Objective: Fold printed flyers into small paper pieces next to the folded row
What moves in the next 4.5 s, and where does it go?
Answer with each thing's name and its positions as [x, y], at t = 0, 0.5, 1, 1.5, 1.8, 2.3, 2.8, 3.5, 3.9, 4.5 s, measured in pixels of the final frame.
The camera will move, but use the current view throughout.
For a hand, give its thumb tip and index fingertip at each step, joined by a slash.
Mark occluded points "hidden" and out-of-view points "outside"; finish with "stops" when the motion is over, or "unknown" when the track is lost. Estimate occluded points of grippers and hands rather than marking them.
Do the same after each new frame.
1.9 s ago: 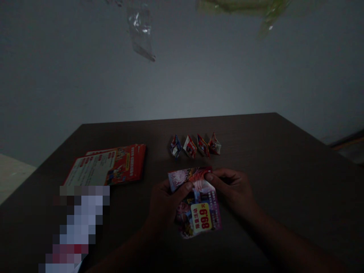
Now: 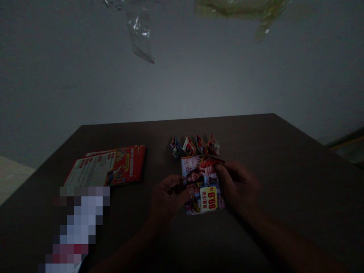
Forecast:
left hand: [194, 188]/[188, 185] [194, 187]/[190, 196] [195, 189]/[189, 202] [190, 187]/[195, 195] [189, 187]/[189, 195] [186, 186]/[184, 189] [185, 185]/[182, 189] [182, 183]/[181, 187] [182, 182]/[181, 183] [181, 181]/[179, 179]

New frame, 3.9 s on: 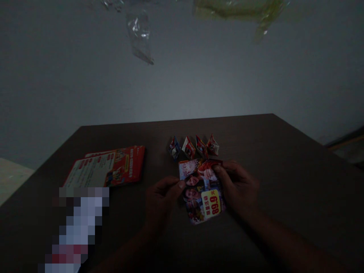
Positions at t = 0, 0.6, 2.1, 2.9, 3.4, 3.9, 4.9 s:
purple and blue printed flyer: [202, 190] [201, 190] [197, 194] [188, 194] [191, 197] [195, 192] [180, 168]
left hand: [183, 183]/[181, 185] [182, 183]/[179, 181] [175, 174]/[172, 173] [170, 170]/[169, 173] [170, 170]/[170, 177] [168, 173]/[170, 170] [182, 181]/[178, 173]
right hand: [216, 169]/[216, 170] [216, 169]/[215, 170] [208, 171]/[208, 174] [200, 171]/[200, 175] [201, 172]/[201, 174] [207, 170]/[206, 172] [209, 167]/[205, 173]

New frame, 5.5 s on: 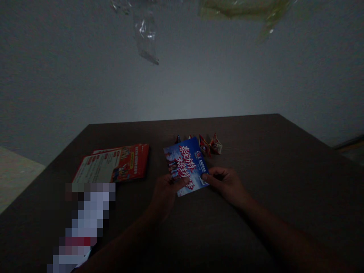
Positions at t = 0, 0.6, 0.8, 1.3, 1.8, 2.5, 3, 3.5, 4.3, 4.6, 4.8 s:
purple and blue printed flyer: [187, 166] [191, 171] [199, 167] [203, 169] [208, 170] [199, 179] [198, 190] [195, 191] stops
left hand: [190, 178]/[191, 175] [183, 181]/[183, 182] [182, 186]/[185, 184] [188, 187]/[190, 183] [188, 183]/[185, 161] [192, 180]/[189, 183] [185, 175]/[184, 171] [180, 177]/[178, 165] [200, 200]/[203, 195] [200, 203]/[206, 195] [201, 204]/[207, 199]
right hand: [203, 176]/[205, 181] [190, 187]/[192, 182] [186, 188]/[190, 194] [191, 182]/[190, 180] [203, 188]/[199, 174] [202, 180]/[201, 181] [198, 188]/[199, 189] [200, 185]/[201, 172] [214, 210]/[206, 205] [213, 209]/[206, 205] [213, 207]/[206, 202]

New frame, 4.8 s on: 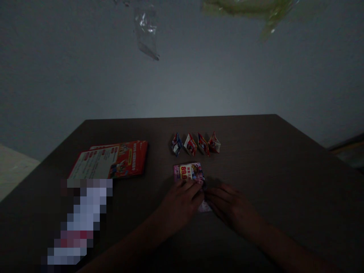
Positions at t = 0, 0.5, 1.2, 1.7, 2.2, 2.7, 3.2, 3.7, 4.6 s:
right hand: [211, 203]/[204, 199] [213, 202]/[205, 197] [212, 197]/[203, 190] [207, 187]/[201, 182] [205, 180]/[199, 172] [210, 189]/[203, 185] [216, 206]/[205, 197] [221, 219]/[210, 210] [206, 174]/[200, 169]

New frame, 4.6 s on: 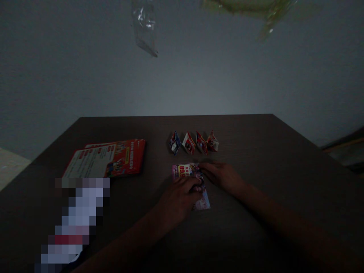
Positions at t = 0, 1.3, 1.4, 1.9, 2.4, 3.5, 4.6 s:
purple and blue printed flyer: [191, 186] [191, 186] [191, 186] [190, 185] [191, 184] [190, 181] [198, 181]
left hand: [197, 199]/[204, 196] [195, 196]/[203, 192] [196, 196]/[203, 192] [202, 216]/[204, 193] [202, 213]/[204, 193] [198, 202]/[204, 195] [178, 168]/[180, 170]
right hand: [204, 173]/[198, 168] [206, 197]/[198, 166] [208, 201]/[198, 167] [213, 214]/[197, 173] [212, 213]/[198, 174] [207, 202]/[197, 175] [213, 169]/[216, 170]

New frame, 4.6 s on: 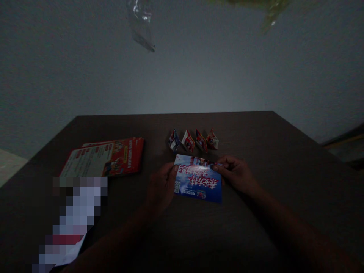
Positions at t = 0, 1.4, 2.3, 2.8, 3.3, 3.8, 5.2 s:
purple and blue printed flyer: [197, 179] [196, 194] [189, 195] [186, 206] [196, 195] [189, 192] [196, 189]
left hand: [177, 167]/[180, 168] [188, 176]/[190, 176] [185, 172]/[187, 170] [194, 182]/[187, 175] [190, 179]/[185, 164] [192, 182]/[187, 176] [194, 179]/[202, 181]
right hand: [213, 167]/[216, 168] [209, 177]/[210, 176] [196, 189]/[192, 180] [197, 201]/[195, 182] [213, 190]/[210, 186] [208, 198]/[203, 199] [210, 195]/[210, 199]

